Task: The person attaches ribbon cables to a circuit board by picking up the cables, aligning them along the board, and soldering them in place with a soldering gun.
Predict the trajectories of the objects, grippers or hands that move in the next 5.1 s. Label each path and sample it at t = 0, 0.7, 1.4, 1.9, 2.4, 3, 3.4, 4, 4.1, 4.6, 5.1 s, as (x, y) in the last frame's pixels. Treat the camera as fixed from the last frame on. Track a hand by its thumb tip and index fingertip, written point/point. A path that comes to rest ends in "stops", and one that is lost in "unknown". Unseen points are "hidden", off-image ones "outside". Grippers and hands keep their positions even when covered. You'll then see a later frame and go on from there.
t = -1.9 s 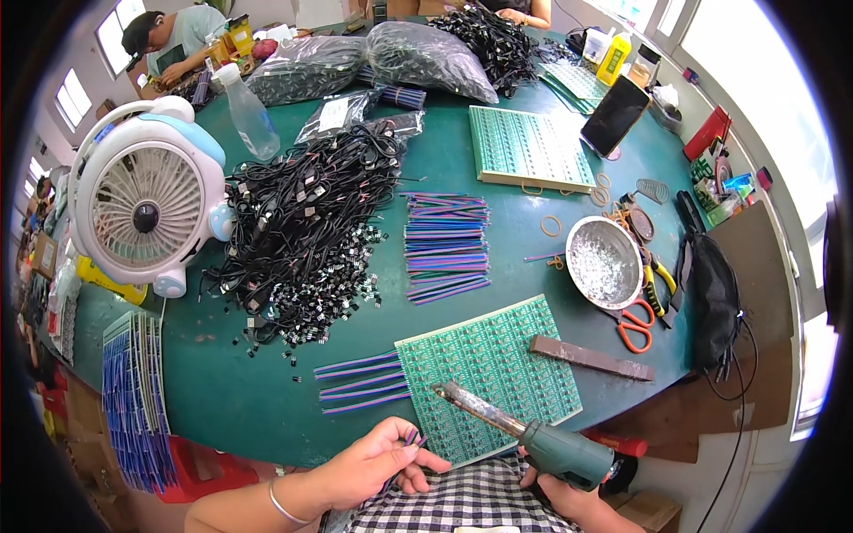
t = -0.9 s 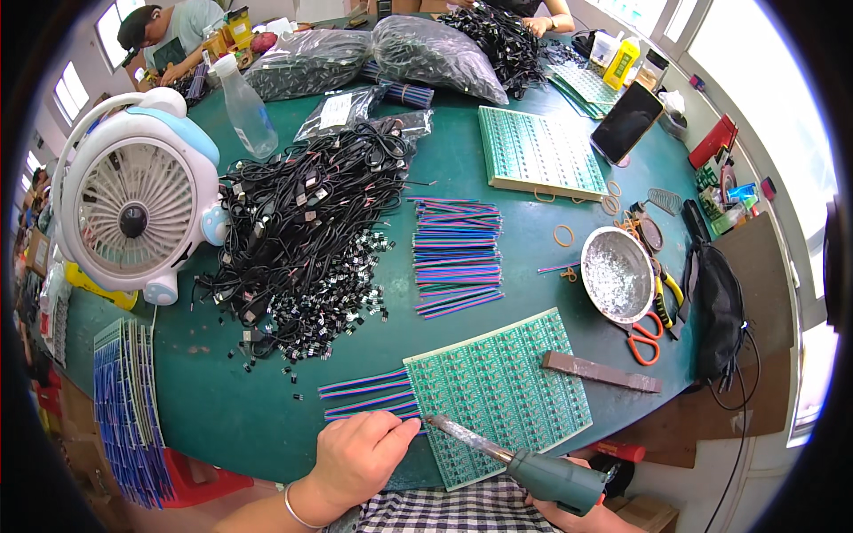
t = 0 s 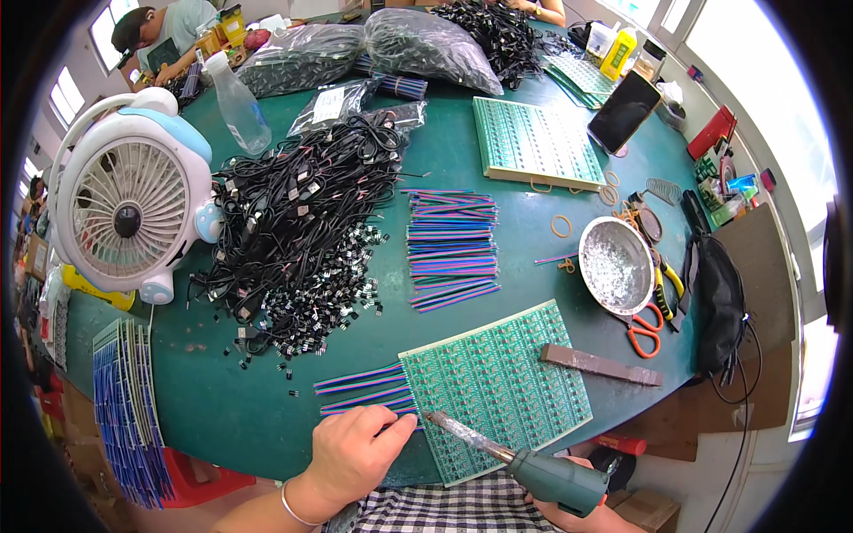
green soldering gun: (541, 474) (536, 476) (567, 462) (553, 474) (537, 477) (539, 477) (543, 479) (540, 483) (535, 482) (619, 425) (640, 402)
small bunch of ribbon cables: (414, 425) (415, 427) (414, 447) (400, 418) (402, 416) (401, 415) (401, 415) (401, 415) (401, 415) (396, 409) (372, 422)
left hand: (403, 433)/(410, 421) (402, 435)/(411, 421) (399, 451)/(414, 435) (403, 445)/(412, 431) (404, 441)/(411, 429) (403, 441)/(411, 430) (402, 442)/(412, 431) (401, 441)/(413, 434) (403, 442)/(413, 433) (402, 440)/(412, 424) (456, 271)/(460, 260)
right hand: (522, 497)/(529, 467) (524, 498)/(531, 467) (547, 490)/(542, 460) (527, 493)/(533, 472) (524, 500)/(533, 468) (525, 501)/(534, 471) (524, 502)/(533, 470) (526, 502)/(531, 473) (526, 501)/(532, 472) (601, 460)/(600, 422) (626, 437)/(615, 402)

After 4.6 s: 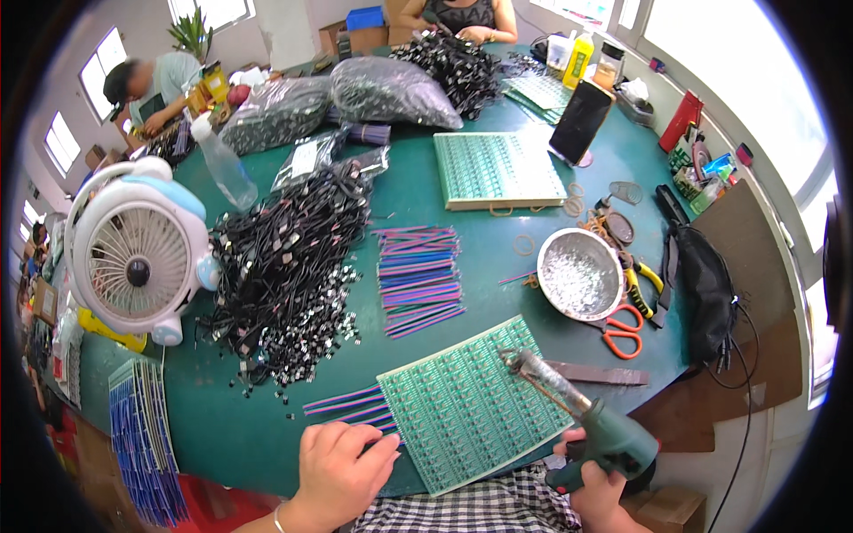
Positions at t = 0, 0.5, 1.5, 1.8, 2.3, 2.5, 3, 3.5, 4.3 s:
green soldering gun: (604, 428) (622, 403) (622, 412) (571, 455) (556, 483) (546, 487) (534, 490) stops
small bunch of ribbon cables: (381, 426) (358, 437) stops
small bunch of ribbon cables: hidden hidden (413, 384) (403, 472) stops
left hand: (389, 455)/(395, 438) (427, 300)/(429, 289) (411, 407)/(417, 394) (409, 481)/(409, 471) (395, 468)/(402, 454) stops
right hand: (587, 463)/(586, 427) (609, 438)/(599, 406) (605, 444)/(596, 414) (562, 490)/(544, 457) (535, 506)/(537, 491) (524, 505)/(530, 484) (517, 509)/(521, 482) stops

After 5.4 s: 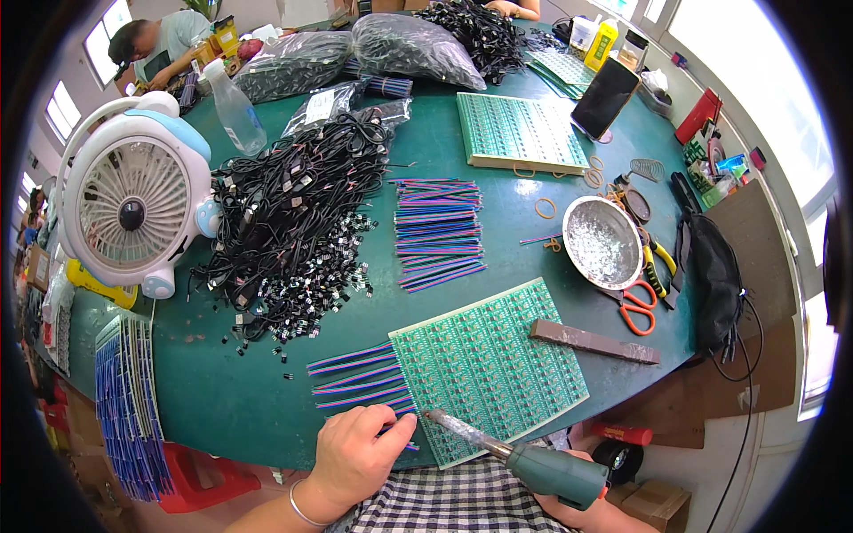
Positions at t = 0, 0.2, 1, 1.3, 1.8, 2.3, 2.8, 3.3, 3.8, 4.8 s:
green soldering gun: (541, 468) (548, 468) (555, 466) (544, 469) (667, 398) (685, 357) (583, 476) (548, 470) (539, 470) (547, 473)
small bunch of ribbon cables: (409, 444) (409, 444) (408, 444) (409, 444) (408, 442) (409, 448) (405, 421) (404, 417) stops
left hand: (403, 436)/(411, 421) (403, 435)/(411, 421) (405, 435)/(411, 421) (404, 435)/(410, 421) (403, 436)/(409, 421) (385, 443)/(409, 425) (404, 445)/(412, 430) stops
right hand: (523, 488)/(532, 459) (526, 486)/(537, 458) (529, 482)/(538, 459) (527, 485)/(533, 459) (642, 427)/(642, 393) (663, 388)/(670, 357) (543, 498)/(552, 463) (528, 489)/(533, 463) (525, 491)/(529, 464) (533, 489)/(529, 472)

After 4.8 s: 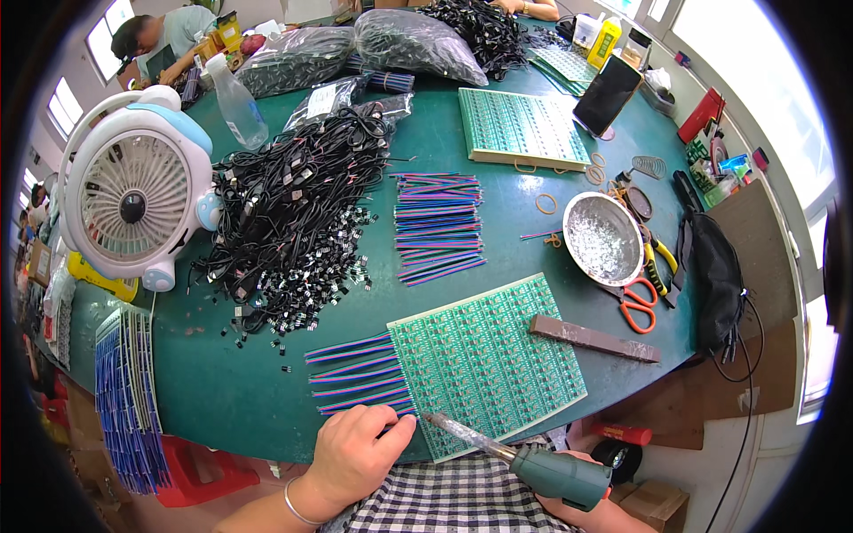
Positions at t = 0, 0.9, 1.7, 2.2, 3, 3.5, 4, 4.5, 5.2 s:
green soldering gun: (545, 470) (547, 470) (542, 472) (566, 466) (539, 471) (535, 471) (692, 337) (598, 437) (550, 473)
small bunch of ribbon cables: (400, 409) (400, 408) (399, 407) (399, 407) (401, 409) (401, 409) (401, 408) (407, 441) (402, 419)
left hand: (401, 436)/(409, 421) (396, 435)/(406, 422) (397, 436)/(408, 425) (398, 435)/(406, 424) (395, 439)/(406, 426) (397, 438)/(407, 424) (395, 439)/(407, 425) (387, 455)/(399, 443) (398, 444)/(411, 431)
right hand: (531, 487)/(527, 469) (522, 484)/(528, 459) (530, 487)/(523, 474) (537, 482)/(540, 471) (527, 488)/(524, 476) (529, 489)/(528, 475) (668, 374)/(672, 346) (578, 467)/(579, 432) (526, 498)/(535, 465)

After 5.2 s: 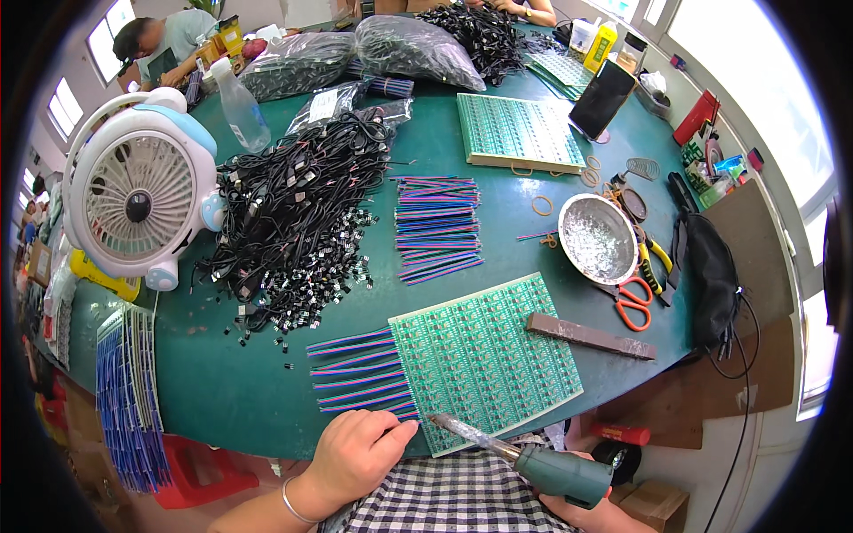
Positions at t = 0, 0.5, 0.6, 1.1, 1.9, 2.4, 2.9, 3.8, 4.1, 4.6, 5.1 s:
green soldering gun: (549, 469) (539, 470) (546, 472) (543, 473) (545, 476) (546, 478) (544, 475) (610, 420) (604, 422) (605, 419) (612, 409)
small bunch of ribbon cables: (403, 416) (403, 415) (403, 415) (403, 415) (404, 415) (403, 414) (403, 414) (369, 414) stops
left hand: (399, 441)/(411, 427) (395, 441)/(410, 429) (398, 440)/(410, 427) (399, 441)/(411, 426) (402, 440)/(411, 426) (400, 442)/(413, 426) (400, 442)/(413, 426) (442, 224)/(448, 213) (439, 219)/(442, 210) (435, 221)/(448, 205) (371, 255)/(378, 245)
right hand: (526, 494)/(534, 461) (528, 489)/(525, 474) (527, 488)/(527, 471) (524, 492)/(529, 464) (529, 490)/(528, 475) (528, 493)/(535, 466) (533, 491)/(535, 469) (585, 438)/(586, 421) (576, 440)/(577, 422) (579, 439)/(581, 424) (588, 432)/(584, 413)

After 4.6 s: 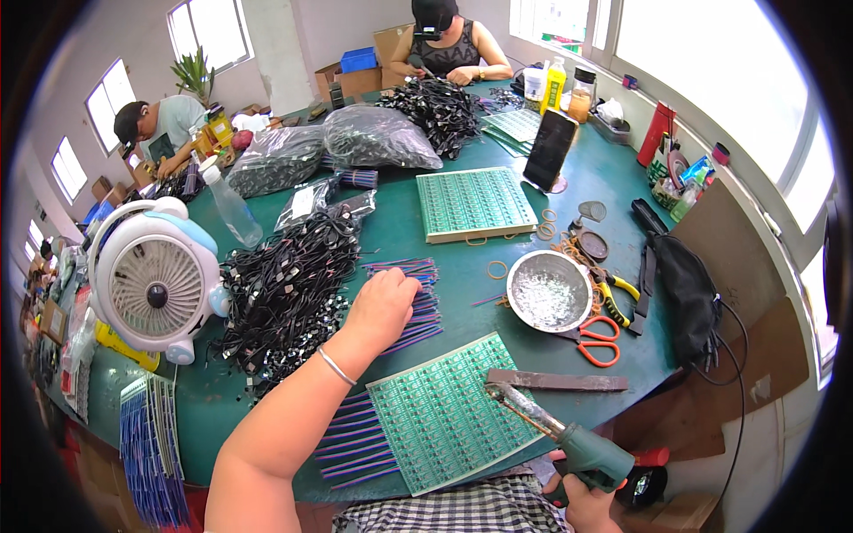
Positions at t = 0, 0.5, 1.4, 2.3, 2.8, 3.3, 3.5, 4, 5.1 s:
green soldering gun: (584, 452) (588, 442) (556, 496) (533, 510) stops
small bunch of ribbon cables: hidden (345, 331) (396, 478) (394, 497) stops
left hand: (404, 298)/(413, 283) (349, 333)/(355, 324) (385, 488)/(395, 475) (389, 495)/(398, 480) stops
right hand: (559, 474)/(561, 459) (566, 466)/(561, 449) (529, 522)/(537, 496) (515, 532)/(518, 505) (514, 530)/(519, 504) (519, 530)/(516, 519) stops

